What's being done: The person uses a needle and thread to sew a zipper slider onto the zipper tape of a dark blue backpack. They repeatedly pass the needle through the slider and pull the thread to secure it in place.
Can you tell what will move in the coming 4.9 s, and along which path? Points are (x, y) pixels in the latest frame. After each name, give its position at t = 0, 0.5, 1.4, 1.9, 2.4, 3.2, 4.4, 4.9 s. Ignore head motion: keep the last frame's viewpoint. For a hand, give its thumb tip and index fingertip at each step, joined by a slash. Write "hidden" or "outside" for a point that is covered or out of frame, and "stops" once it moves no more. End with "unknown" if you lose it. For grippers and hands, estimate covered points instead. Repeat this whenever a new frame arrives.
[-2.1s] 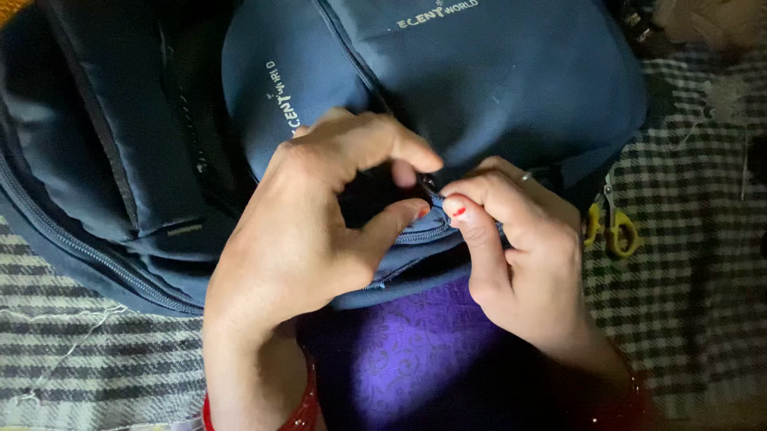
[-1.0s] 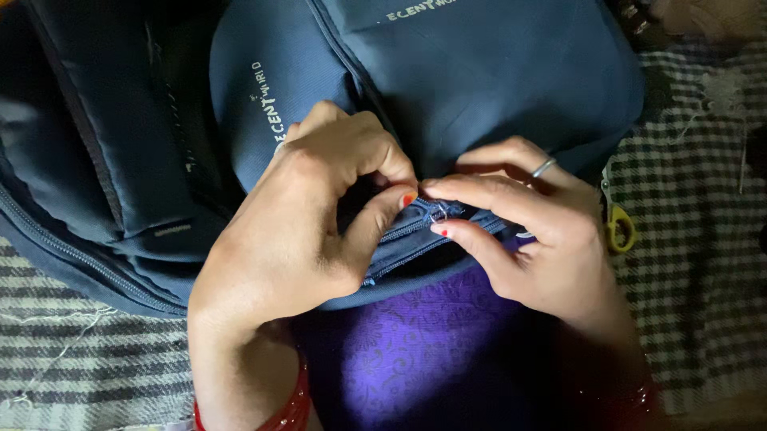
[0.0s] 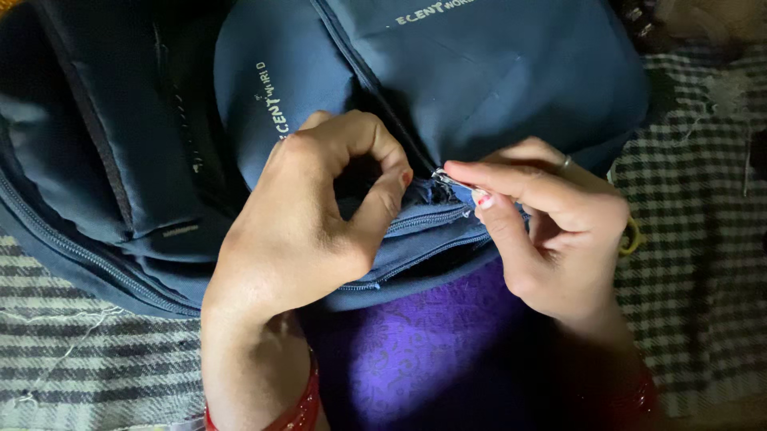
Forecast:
left hand: (391, 188)/(393, 188) (393, 184)/(394, 186) (390, 174)/(393, 176) (398, 175)/(392, 180) (405, 167)/(390, 175) (414, 179)/(400, 176) (408, 172)/(397, 174) (411, 178)/(396, 172)
right hand: (477, 187)/(462, 162) (477, 187)/(456, 167) (483, 183)/(465, 164) (480, 189)/(461, 162) (476, 182)/(463, 158) (457, 201)/(460, 158) (475, 174)/(479, 156) (471, 180)/(472, 159)

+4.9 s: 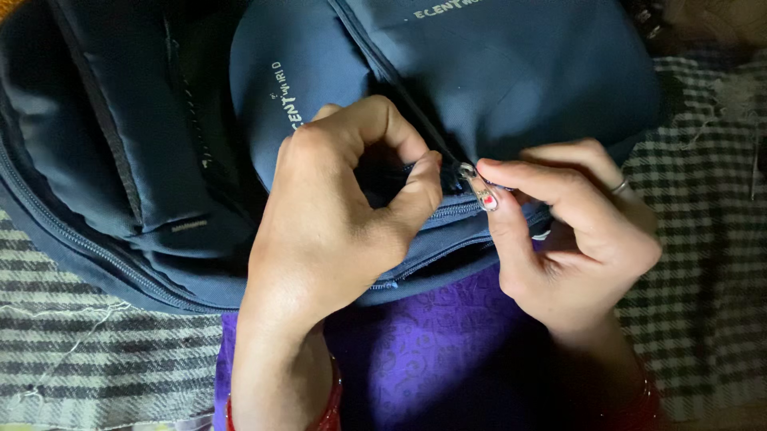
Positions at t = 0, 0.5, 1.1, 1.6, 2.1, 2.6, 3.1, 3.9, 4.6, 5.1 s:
metal zipper slider: (472, 177) (478, 177) (472, 185) (462, 197) (454, 198) (454, 198) (455, 198) (458, 202) (446, 176) (445, 178)
left hand: (432, 172)/(416, 166) (437, 174)/(429, 173) (434, 172)/(432, 175) (433, 171)/(430, 179) (435, 176)/(441, 183) (437, 174)/(436, 184) (434, 177)/(439, 183) (434, 196)/(436, 198) (436, 190)/(434, 190) (433, 187)/(430, 188)
right hand: (491, 177)/(494, 155) (501, 177)/(502, 159) (489, 185)/(496, 171) (471, 180)/(480, 167) (462, 183)/(473, 172) (464, 184)/(473, 164) (465, 183)/(468, 166) (473, 202)/(475, 181) (466, 201)/(464, 170) (460, 193)/(471, 175)

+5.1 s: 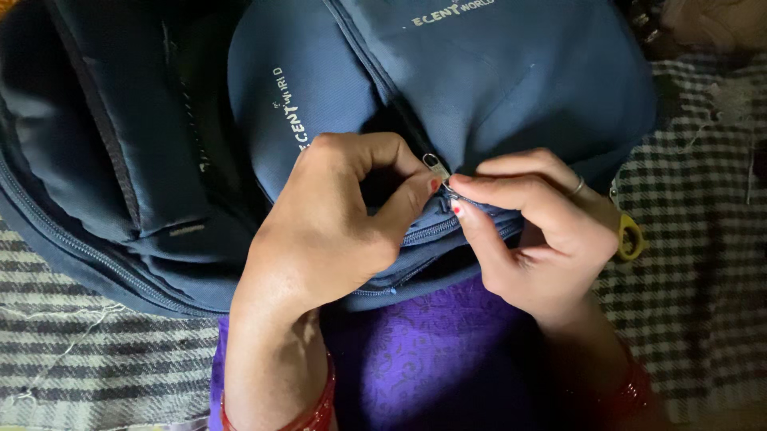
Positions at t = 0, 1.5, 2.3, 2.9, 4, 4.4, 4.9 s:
metal zipper slider: (442, 177) (457, 173) (452, 176) (447, 180) (456, 179) (457, 182) (456, 185)
right hand: (456, 192)/(467, 175) (465, 192)/(481, 171) (462, 193)/(472, 173) (459, 196)/(469, 176) (469, 205)/(482, 190) (470, 200)/(486, 190) (463, 199)/(480, 189)

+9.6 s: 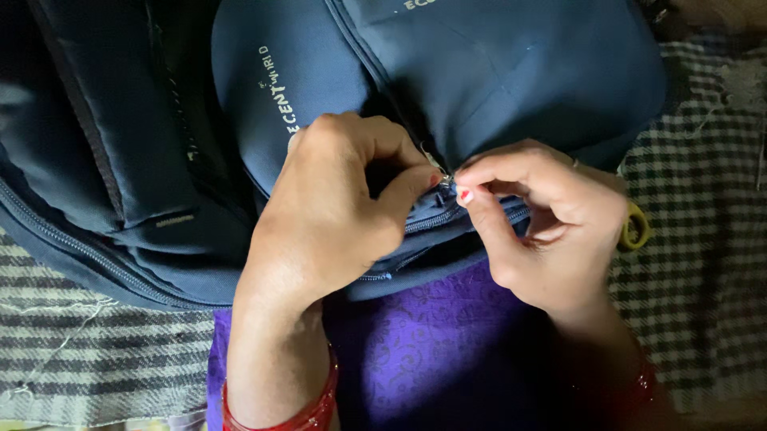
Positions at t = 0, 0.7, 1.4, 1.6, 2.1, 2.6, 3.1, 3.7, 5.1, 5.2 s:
left hand: (423, 176)/(424, 166) (423, 177)/(427, 173) (428, 173)/(431, 165) (431, 165)/(423, 170) (428, 163)/(418, 171) (428, 165)/(424, 169) (414, 193)/(414, 184) (416, 175)/(421, 174) (423, 184)/(425, 178) (422, 183)/(421, 179)

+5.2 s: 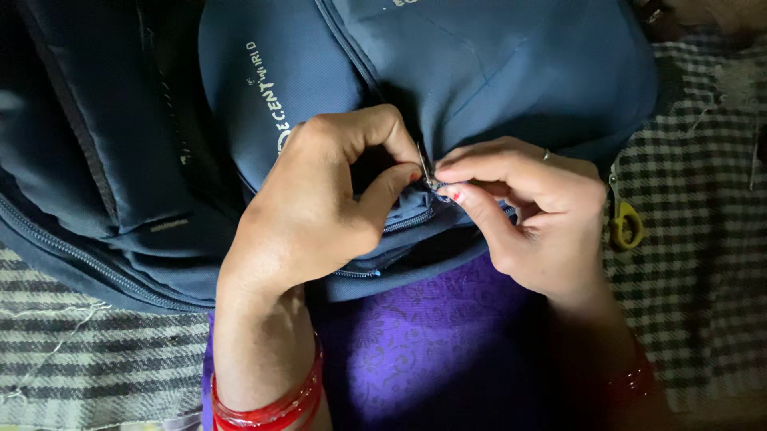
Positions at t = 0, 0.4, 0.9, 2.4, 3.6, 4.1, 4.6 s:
left hand: (410, 177)/(409, 173) (411, 175)/(407, 174) (410, 175)/(405, 170) (423, 181)/(429, 166) (416, 192)/(423, 175) stops
right hand: (452, 184)/(446, 169) (454, 177)/(460, 166) (437, 182)/(437, 167) (443, 175)/(447, 173) (454, 178)/(457, 178) (437, 181)/(442, 176) (433, 196)/(447, 193)

